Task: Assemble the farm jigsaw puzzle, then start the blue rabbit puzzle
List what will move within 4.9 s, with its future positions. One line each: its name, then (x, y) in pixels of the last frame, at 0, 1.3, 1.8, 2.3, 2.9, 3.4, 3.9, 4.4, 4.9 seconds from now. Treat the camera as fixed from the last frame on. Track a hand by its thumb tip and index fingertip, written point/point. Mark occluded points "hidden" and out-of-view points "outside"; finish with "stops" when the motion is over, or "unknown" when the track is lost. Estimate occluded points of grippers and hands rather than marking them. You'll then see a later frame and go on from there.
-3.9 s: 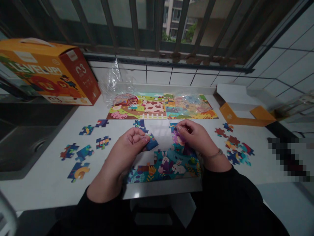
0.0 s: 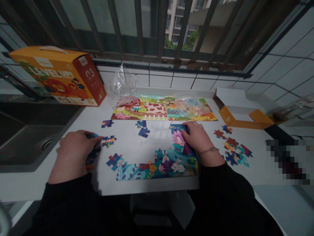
dark blue puzzle piece: (144, 132) (144, 132) (144, 132) (144, 132) (144, 132) (144, 132) (144, 132) (146, 132) (150, 138)
multicoloured patterned puzzle piece: (108, 141) (108, 141) (108, 141) (112, 140) (118, 140) (116, 140) (120, 139) (123, 137) (123, 137)
right hand: (182, 130)/(182, 126) (167, 132)/(166, 129) (168, 129)/(165, 129) (168, 130)/(165, 129) (169, 131)/(165, 130) (169, 130)/(165, 128) (170, 132)/(166, 129) (180, 129)/(176, 125) (182, 132)/(181, 134)

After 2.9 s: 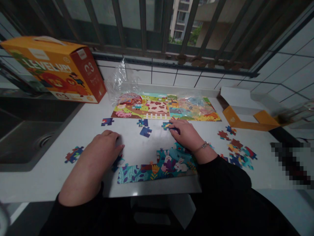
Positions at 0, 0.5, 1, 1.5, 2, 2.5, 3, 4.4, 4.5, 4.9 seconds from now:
dark blue puzzle piece: (146, 132) (146, 132) (146, 132) (148, 132) (152, 138) (145, 140) hidden (135, 136) stops
blue and turquoise edge puzzle piece: (143, 123) (143, 123) (143, 123) (143, 123) (143, 123) (144, 123) (150, 128) (147, 130) (148, 130) (152, 127)
multicoloured patterned puzzle piece: (118, 140) (117, 140) (115, 137) (113, 134) stops
left hand: (121, 144)/(120, 141) (117, 144)/(119, 141) (125, 142)/(126, 140) (141, 140)/(147, 135) (150, 143)/(150, 136) (141, 136)/(143, 127) (149, 140)/(151, 138) (136, 139)/(137, 137) (137, 138)/(138, 137) (137, 139)/(136, 134)
right hand: (171, 131)/(167, 129) (172, 130)/(168, 128) (173, 132)/(168, 129) (183, 130)/(179, 125) (186, 133)/(184, 134) (185, 133)/(184, 136) (184, 133)/(183, 137) (152, 135)/(150, 125) (152, 135)/(149, 125) (171, 118)/(169, 109)

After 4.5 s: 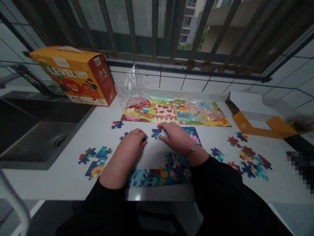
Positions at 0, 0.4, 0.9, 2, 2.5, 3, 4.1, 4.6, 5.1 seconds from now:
dark blue puzzle piece: (144, 139) (144, 138) (145, 137) (142, 132) (142, 130) hidden hidden hidden hidden
indigo puzzle piece with yellow detail: (249, 169) (249, 169) (249, 169) (249, 169) (249, 169) (249, 169) (260, 153) (244, 148) (239, 149)
teal and red puzzle piece: (264, 162) (264, 162) (264, 162) (264, 162) (268, 156) hidden hidden hidden hidden
turquoise puzzle piece: (261, 173) (261, 173) (261, 173) (261, 173) (261, 173) (263, 159) hidden hidden hidden
left hand: (146, 141)/(147, 140) (145, 142)/(145, 137) (145, 139)/(149, 137) (141, 139)/(142, 133) (144, 135)/(144, 132) (148, 139)/(147, 134) stops
right hand: (160, 138)/(158, 129) (180, 122)/(178, 113) (216, 129)/(215, 127) (281, 155)/(275, 154) (254, 157)/(261, 154) (253, 165)/(261, 162) (259, 156)/(255, 155) (242, 151)/(244, 145) (239, 149)/(236, 144)

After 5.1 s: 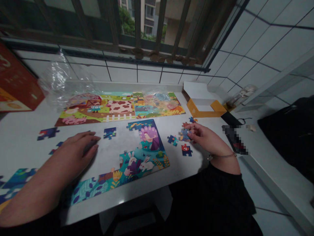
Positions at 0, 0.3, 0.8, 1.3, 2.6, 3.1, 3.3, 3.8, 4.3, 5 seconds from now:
blue puzzle piece with orange moon: hidden hidden hidden (4, 206) hidden hidden (8, 202) (89, 157) (109, 134) (114, 135)
indigo puzzle piece with yellow detail: (184, 134) (182, 135) (218, 128) (184, 138) hidden hidden hidden (189, 142) stops
left hand: (96, 145)/(98, 140) (96, 145)/(98, 140) (97, 145)/(99, 141) (96, 146)/(98, 141) (17, 206)/(5, 201) unknown
right hand: (187, 134)/(185, 130) (185, 134)/(189, 135) (221, 122)/(219, 122) (186, 141)/(182, 133) (191, 138)/(194, 137) unknown

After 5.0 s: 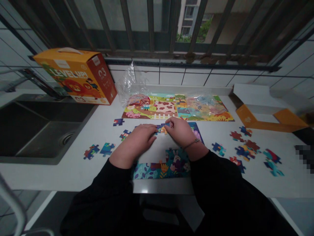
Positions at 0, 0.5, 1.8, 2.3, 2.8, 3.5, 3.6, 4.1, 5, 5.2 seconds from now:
blue and turquoise edge puzzle piece: (158, 128) hidden (148, 131) (145, 130) stops
blue puzzle piece with orange moon: (162, 129) (159, 131) (156, 131) (154, 130) stops
teal and blue puzzle piece: (107, 149) (107, 149) (107, 149) (109, 147) (119, 143) (132, 142) (139, 140) (154, 138) (170, 124) (169, 126)
left hand: (156, 138)/(158, 132) (153, 136)/(158, 132) (143, 136)/(143, 133) (109, 154)/(101, 156) (112, 149)/(113, 145) (127, 140)/(128, 140) (133, 139)/(134, 138) (149, 135)/(147, 132) (151, 138)/(155, 130) (151, 138)/(154, 130)
right hand: (166, 126)/(166, 124) (164, 126)/(164, 127) (161, 133)/(157, 133) (158, 133)/(154, 131) (160, 132)/(154, 130) (158, 130)/(154, 130) (155, 133)/(150, 130) (155, 144)/(148, 135) (173, 124)/(171, 126) (171, 129)/(170, 128)

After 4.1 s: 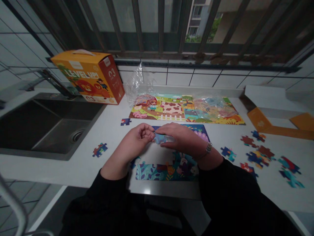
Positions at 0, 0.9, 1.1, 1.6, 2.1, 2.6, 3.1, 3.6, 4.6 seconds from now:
blue and turquoise edge puzzle piece: (154, 130) (154, 130) (154, 130) (154, 130) (160, 127) (160, 127) (161, 126) (160, 127) (157, 127)
teal and blue puzzle piece: (161, 138) (177, 125) (176, 127) (175, 126) (174, 127) (173, 127) hidden hidden (174, 127)
left hand: (155, 135)/(154, 132) (157, 138)/(161, 131) (157, 139)/(161, 130) (158, 139)/(161, 130) (159, 138)/(162, 129) (159, 138)/(162, 128) (161, 138)/(163, 127) (163, 139)/(165, 127) (143, 132)/(144, 125)
right hand: (162, 144)/(155, 135) (180, 125)/(178, 127) (178, 130)/(177, 129) (178, 130)/(178, 127) (178, 131)/(178, 130) (167, 132)/(165, 125) (168, 130)/(165, 126) (169, 130)/(169, 132) (171, 128)/(170, 128)

